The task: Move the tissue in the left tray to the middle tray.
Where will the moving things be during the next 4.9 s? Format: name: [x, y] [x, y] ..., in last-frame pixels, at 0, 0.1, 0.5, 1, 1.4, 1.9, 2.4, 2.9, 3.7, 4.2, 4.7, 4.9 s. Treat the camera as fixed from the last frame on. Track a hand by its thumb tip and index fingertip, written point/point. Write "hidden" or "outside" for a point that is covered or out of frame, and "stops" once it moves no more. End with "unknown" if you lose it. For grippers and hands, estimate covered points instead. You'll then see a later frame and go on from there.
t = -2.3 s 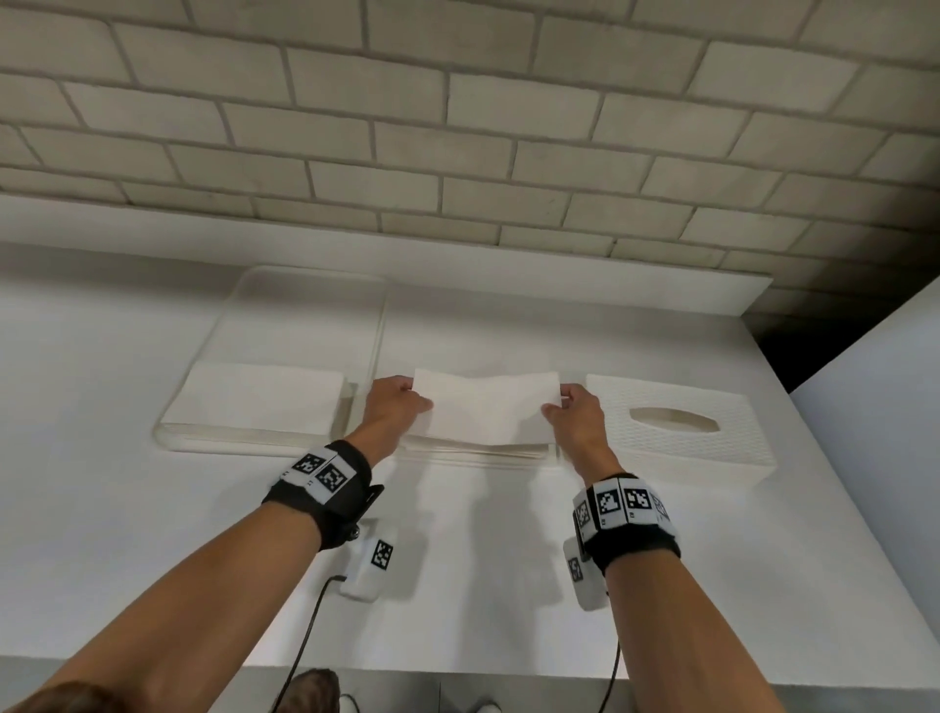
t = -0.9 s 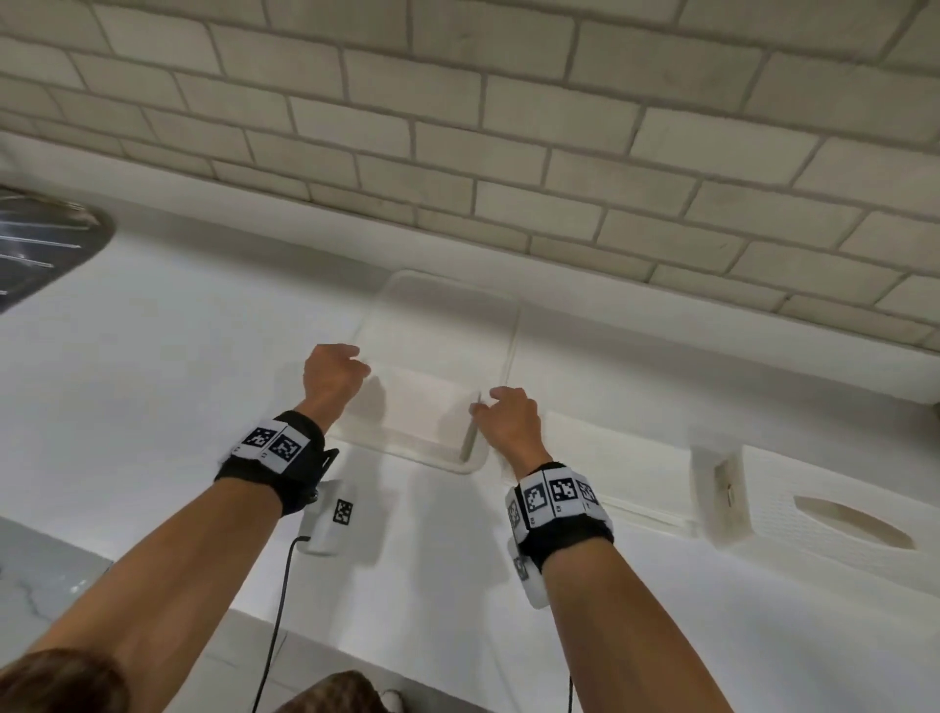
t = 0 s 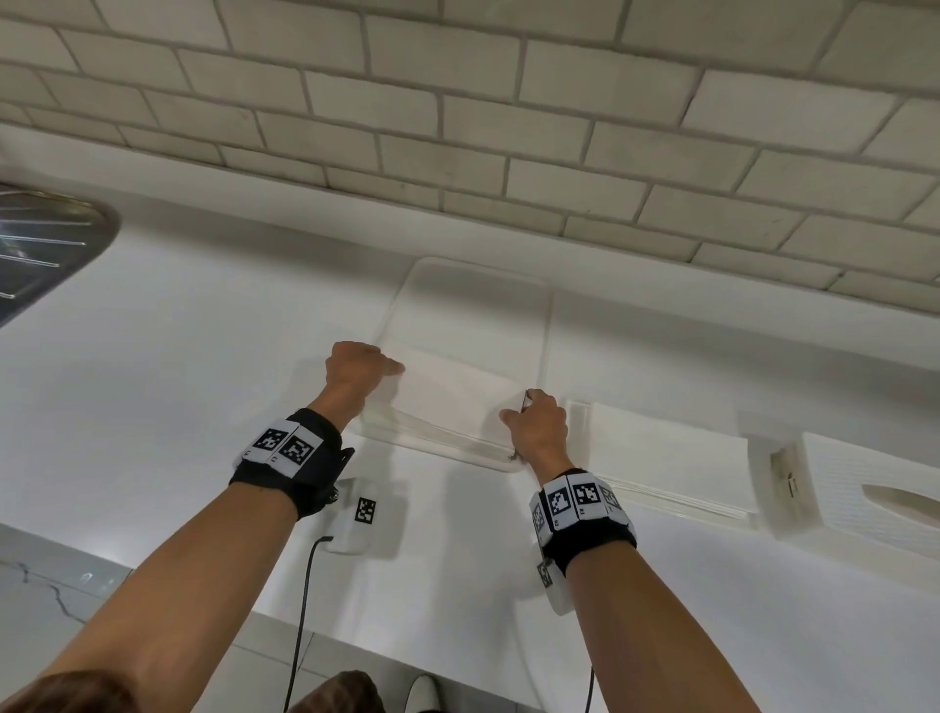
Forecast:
white folded tissue stack: [448, 398] [448, 396] [450, 396] [465, 395] [512, 362] [627, 368] [667, 427] [656, 468] [664, 561] [650, 546] [651, 542] [655, 553]
left hand: [402, 371]/[377, 360] [407, 368]/[385, 367] [423, 360]/[411, 355] [440, 352]/[420, 349] [483, 319]/[474, 312] [578, 311]/[584, 301] [577, 370]/[576, 362] [528, 403]/[541, 434] [599, 542]/[593, 503] [573, 531]/[582, 494] [576, 530]/[562, 475] [575, 553]/[573, 489]
right hand: [509, 410]/[525, 402] [509, 410]/[525, 402] [507, 412]/[520, 404] [516, 415]/[534, 400] [597, 379]/[560, 405] [714, 384]/[638, 385] [811, 417]/[723, 417] [701, 460]/[699, 407] [712, 568]/[707, 538] [704, 578]/[701, 540] [712, 574]/[704, 529] [714, 585]/[711, 536]

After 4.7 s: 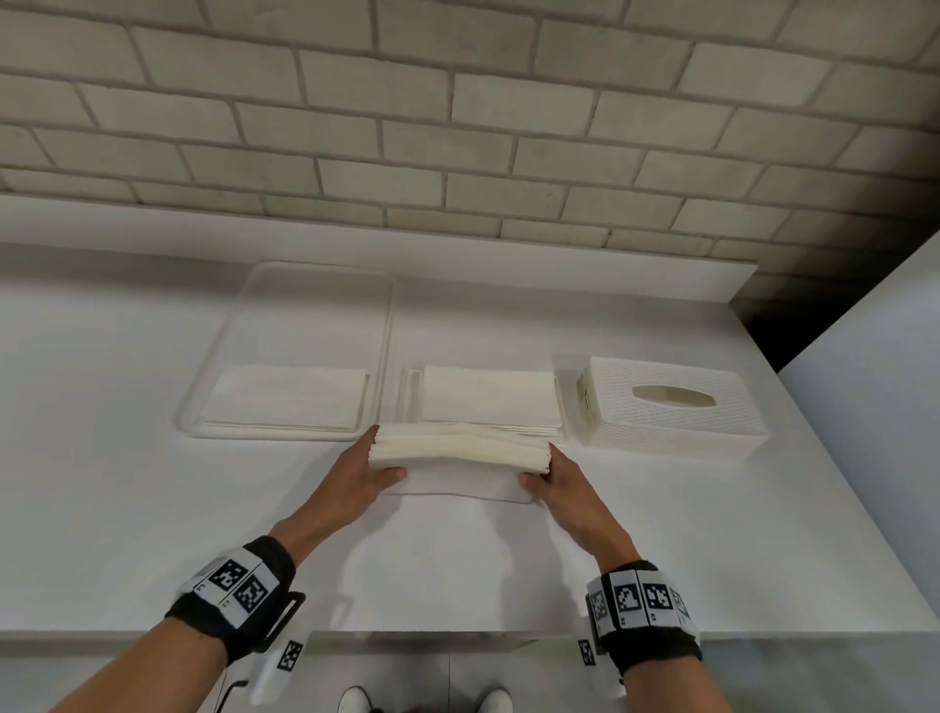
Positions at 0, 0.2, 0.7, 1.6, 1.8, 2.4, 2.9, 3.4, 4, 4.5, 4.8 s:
white folded tissue stack: [460, 460] [461, 467] [463, 466] [491, 378] stops
white folded tissue stack: [285, 397] [285, 397] [285, 397] [285, 397] [285, 397] [285, 397] [288, 390] [283, 375] [356, 296] [443, 424] [479, 452]
left hand: [407, 471]/[394, 429] [407, 490]/[400, 437] [397, 481]/[401, 448] [433, 385]/[425, 383] [435, 387]/[424, 387] [327, 351]/[326, 353] [233, 389]/[222, 391] [253, 356]/[231, 358] [271, 266]/[270, 264] [381, 416]/[393, 409] [418, 444]/[427, 440]
right hand: [521, 478]/[513, 445] [519, 485]/[518, 449] [529, 484]/[519, 465] [551, 378]/[554, 377] [548, 385]/[553, 385] [496, 332]/[483, 343] [360, 381]/[361, 386] [363, 381]/[350, 387] [456, 339]/[412, 335] [497, 425]/[492, 419] [532, 455]/[528, 447]

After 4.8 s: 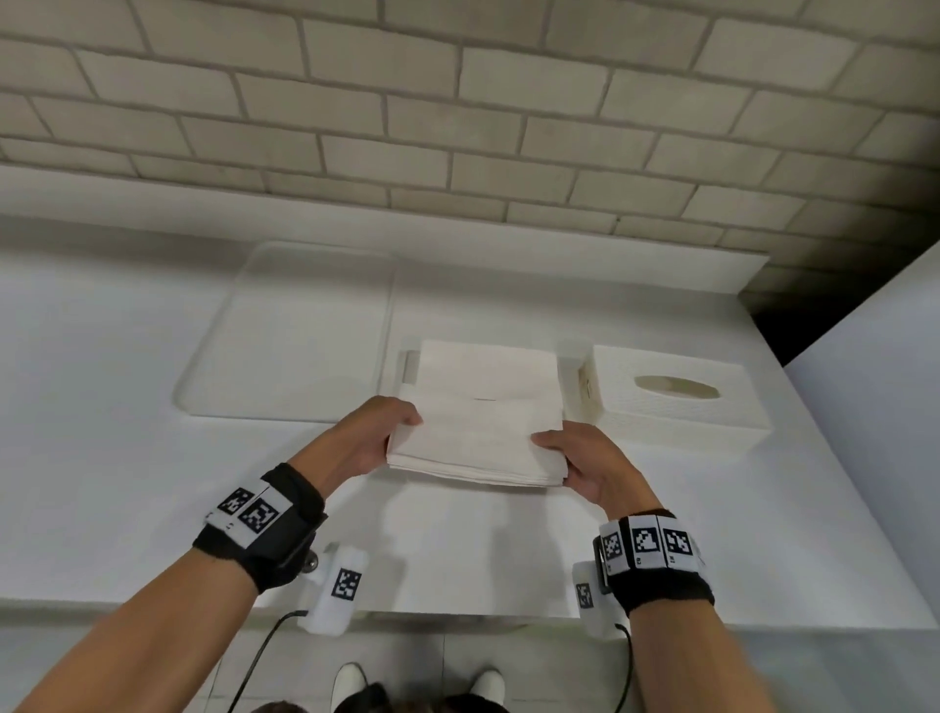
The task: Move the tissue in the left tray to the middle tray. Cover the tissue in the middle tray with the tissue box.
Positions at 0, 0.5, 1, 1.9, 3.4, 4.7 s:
white folded tissue stack: [477, 438] [480, 453] [480, 453] [495, 361] [489, 367] hidden
white tissue box cover: [677, 395] [677, 395] [677, 395] [677, 395] [670, 396] [492, 372]
left hand: [417, 428]/[426, 424] [409, 455]/[417, 427] [410, 456]/[414, 424] [432, 352]/[419, 346] [620, 387]/[602, 393] [425, 362]/[405, 355]
right hand: [531, 443]/[528, 434] [538, 481]/[524, 449] [548, 476]/[527, 445] [566, 379]/[556, 372] [754, 413]/[767, 411] [567, 386]/[561, 373]

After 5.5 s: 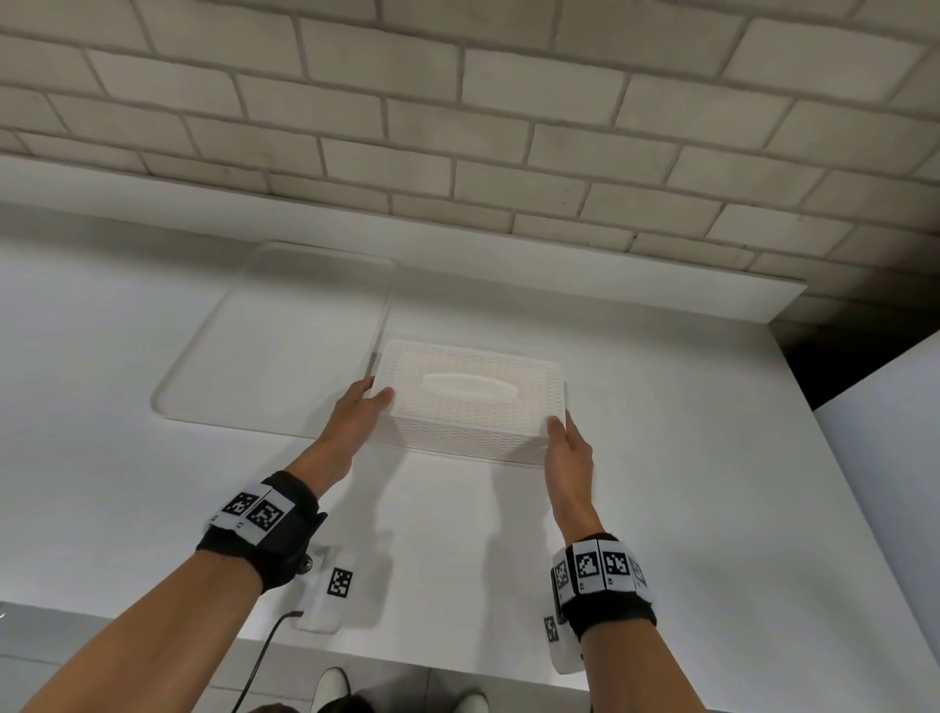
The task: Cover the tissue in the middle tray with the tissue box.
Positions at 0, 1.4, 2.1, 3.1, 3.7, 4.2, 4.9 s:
white tissue box cover: [470, 395] [471, 419] stops
left hand: [392, 387]/[379, 377] [400, 361]/[386, 359] [470, 398]/[475, 389] [442, 404]/[459, 410] [460, 396]/[464, 404] [390, 343]/[378, 345] [389, 345]/[380, 372]
right hand: [555, 421]/[548, 403] [560, 387]/[546, 409] [489, 405]/[480, 407] [472, 406]/[470, 406] [474, 398]/[473, 402] [576, 380]/[568, 394] [581, 377]/[566, 400]

